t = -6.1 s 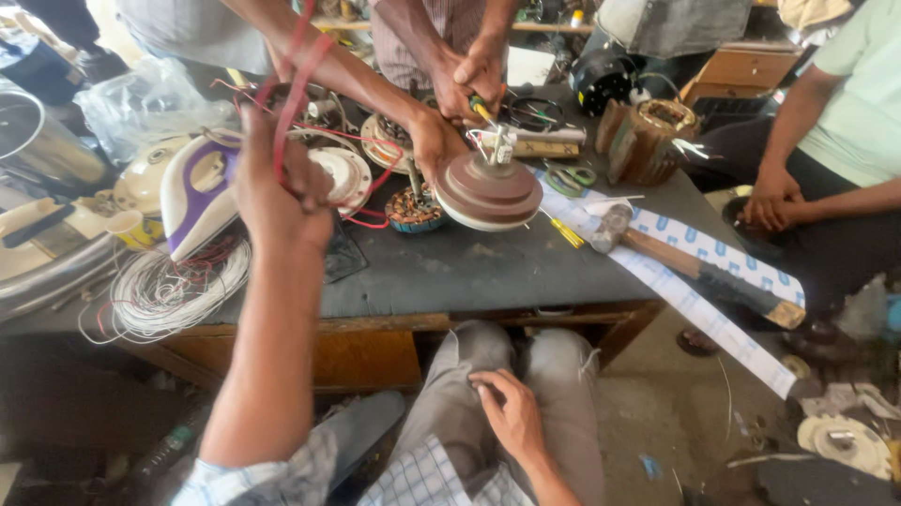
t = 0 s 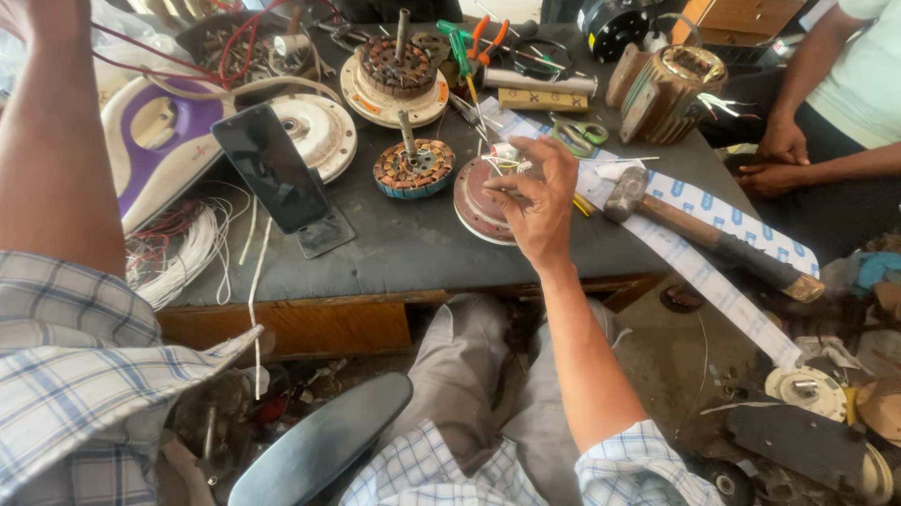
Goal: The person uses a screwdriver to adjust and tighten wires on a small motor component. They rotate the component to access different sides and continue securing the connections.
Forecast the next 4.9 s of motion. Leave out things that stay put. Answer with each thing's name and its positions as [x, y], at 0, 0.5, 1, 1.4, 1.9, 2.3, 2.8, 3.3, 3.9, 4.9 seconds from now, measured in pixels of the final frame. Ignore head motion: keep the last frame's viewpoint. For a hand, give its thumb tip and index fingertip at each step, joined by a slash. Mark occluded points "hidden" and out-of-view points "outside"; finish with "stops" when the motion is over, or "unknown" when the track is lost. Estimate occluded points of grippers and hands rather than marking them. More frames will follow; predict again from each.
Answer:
maroon fan motor with white terminal block: [496, 194] [494, 186] [496, 186] [504, 187] [515, 195] [516, 197] [517, 197] [516, 198] [517, 196] [509, 197]
right hand: [484, 195]/[491, 185] [490, 193]/[502, 182] [514, 181]/[523, 176] [520, 178]/[540, 164] [524, 176]/[538, 169] [536, 178]/[540, 162] [529, 179]/[539, 169] [524, 177]/[532, 170] [531, 171]/[532, 169] [519, 178]/[530, 161]

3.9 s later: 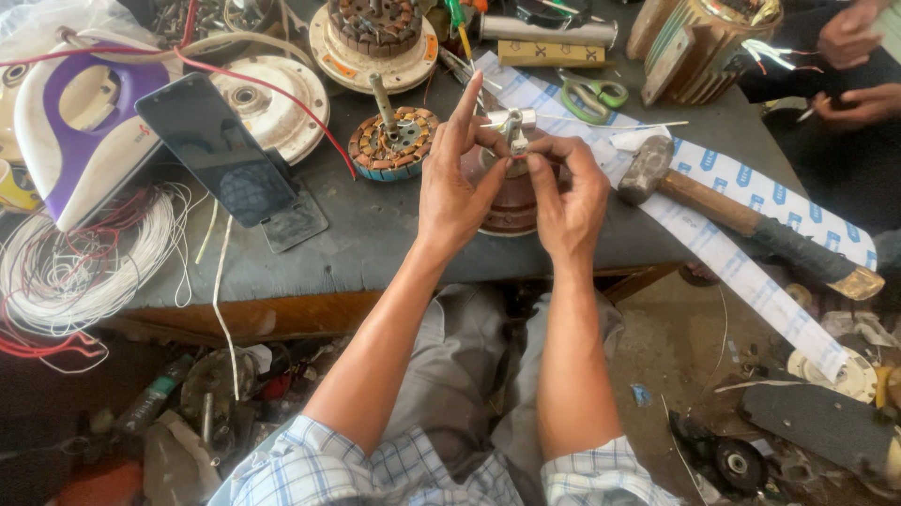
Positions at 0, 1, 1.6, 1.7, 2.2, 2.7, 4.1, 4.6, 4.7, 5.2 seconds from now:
left hand: [506, 166]/[471, 73] [497, 164]/[471, 74] [494, 146]/[488, 59] [495, 145]/[491, 57] [514, 145]/[504, 54] [512, 147]/[506, 55] [499, 152]/[462, 76] [499, 150]/[464, 74] stops
right hand: [531, 153]/[534, 149] [518, 161]/[531, 140] [526, 150]/[538, 126] [527, 151]/[539, 128] [530, 152]/[541, 129] [528, 153]/[542, 130] [575, 180]/[587, 165] [572, 183]/[579, 164] [574, 183]/[581, 165] [563, 182]/[570, 166]

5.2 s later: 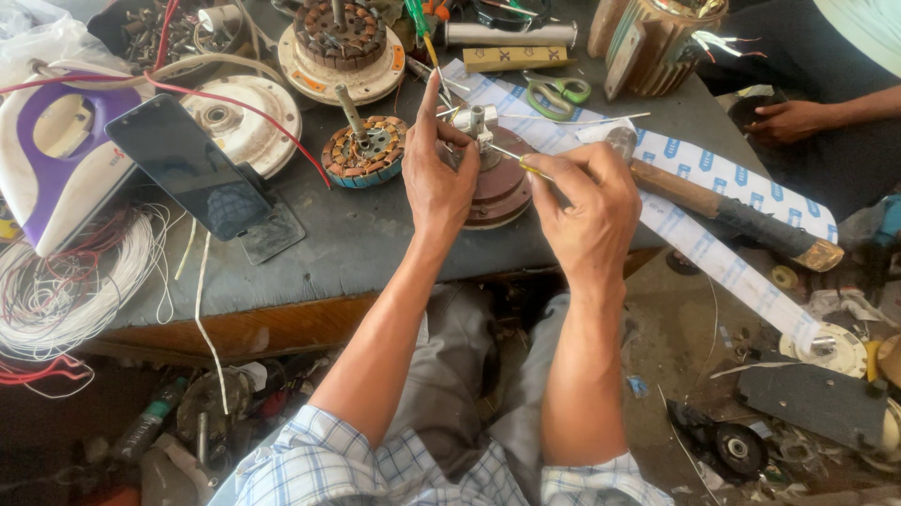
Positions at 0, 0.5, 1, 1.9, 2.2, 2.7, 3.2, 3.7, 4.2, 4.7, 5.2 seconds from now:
yellow-handled screwdriver: [531, 166] [517, 171] [521, 162] [526, 150] [514, 140] [521, 147] [523, 148] [524, 146] [519, 143] [518, 144] [518, 133]
left hand: [468, 148]/[429, 74] [467, 129]/[455, 42] [472, 132]/[450, 51] [469, 134]/[443, 56] [471, 132]/[443, 54] [470, 138]/[442, 59] [471, 136]/[442, 56] [474, 138]/[443, 57] [474, 140]/[443, 59] [475, 143]/[443, 62] [477, 132]/[451, 48]
right hand: [529, 174]/[532, 158] [512, 175]/[511, 150] [510, 168]/[519, 142] [507, 146]/[522, 132] [516, 139]/[525, 139] [511, 143]/[522, 145] [505, 148]/[512, 130] [509, 150]/[520, 134] [509, 150]/[520, 138] [512, 159]/[518, 140] [530, 141]/[518, 123]

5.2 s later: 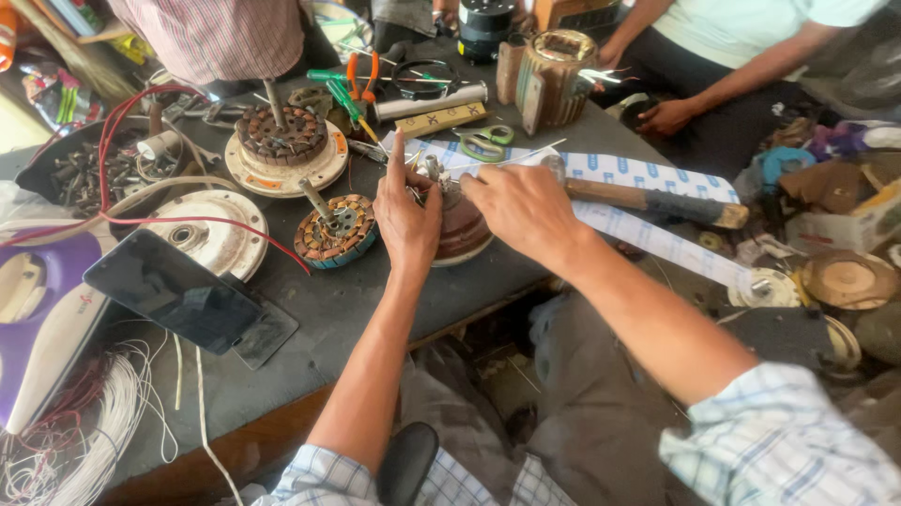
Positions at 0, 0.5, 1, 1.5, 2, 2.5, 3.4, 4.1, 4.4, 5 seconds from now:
maroon fan motor with white terminal block: [453, 219] [452, 217] [451, 219] [450, 228] [448, 229] [445, 227] [448, 232] [438, 232] [442, 232] [446, 235]
yellow-handled screwdriver: [467, 184] [455, 179] [453, 181] [450, 193] [452, 194] [457, 196] [457, 200] [447, 200] [454, 200] [460, 206]
left hand: [430, 191]/[394, 130] [429, 187]/[389, 125] [428, 187]/[381, 127] [435, 198]/[379, 139] [442, 199]/[376, 135] [442, 202]/[380, 128] [446, 203]/[381, 132] [441, 207]/[378, 130] stops
right hand: [480, 188]/[465, 176] [464, 189]/[467, 185] [469, 190]/[472, 185] [459, 207]/[465, 199] [461, 202]/[462, 198] [461, 198]/[456, 201] [468, 204]/[457, 194] [469, 215]/[454, 194] [457, 197]/[443, 187] [465, 206]/[450, 199]

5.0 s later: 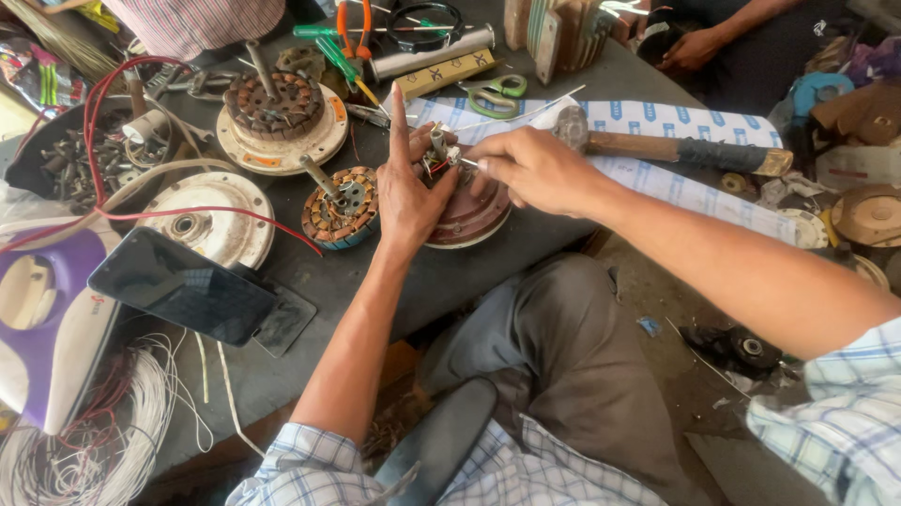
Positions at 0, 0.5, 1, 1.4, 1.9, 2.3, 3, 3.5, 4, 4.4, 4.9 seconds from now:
maroon fan motor with white terminal block: [463, 198] [459, 201] [449, 205] [442, 208] [435, 204] [435, 205] [454, 206] stops
yellow-handled screwdriver: [477, 166] [498, 141] [477, 151] [495, 177] [474, 212] [471, 212] [486, 194] [482, 200] [484, 197] [482, 197] [490, 187]
left hand: [457, 169]/[385, 91] [442, 182]/[375, 104] [393, 166]/[376, 106] [396, 165]/[380, 105] [415, 158]/[397, 102] [418, 176]/[361, 111] [440, 195]/[422, 141] [437, 193]/[418, 139] [433, 193]/[386, 143] [435, 201]/[401, 152] [441, 194]/[413, 139]
right hand: [483, 166]/[465, 158] [476, 142]/[468, 134] [458, 161]/[439, 143] [459, 183]/[455, 158] [441, 214]/[443, 197] [451, 208]/[445, 191] [465, 188]/[466, 178] [459, 195]/[451, 161] [458, 193]/[455, 175] [459, 189]/[455, 178] [465, 189]/[462, 158]

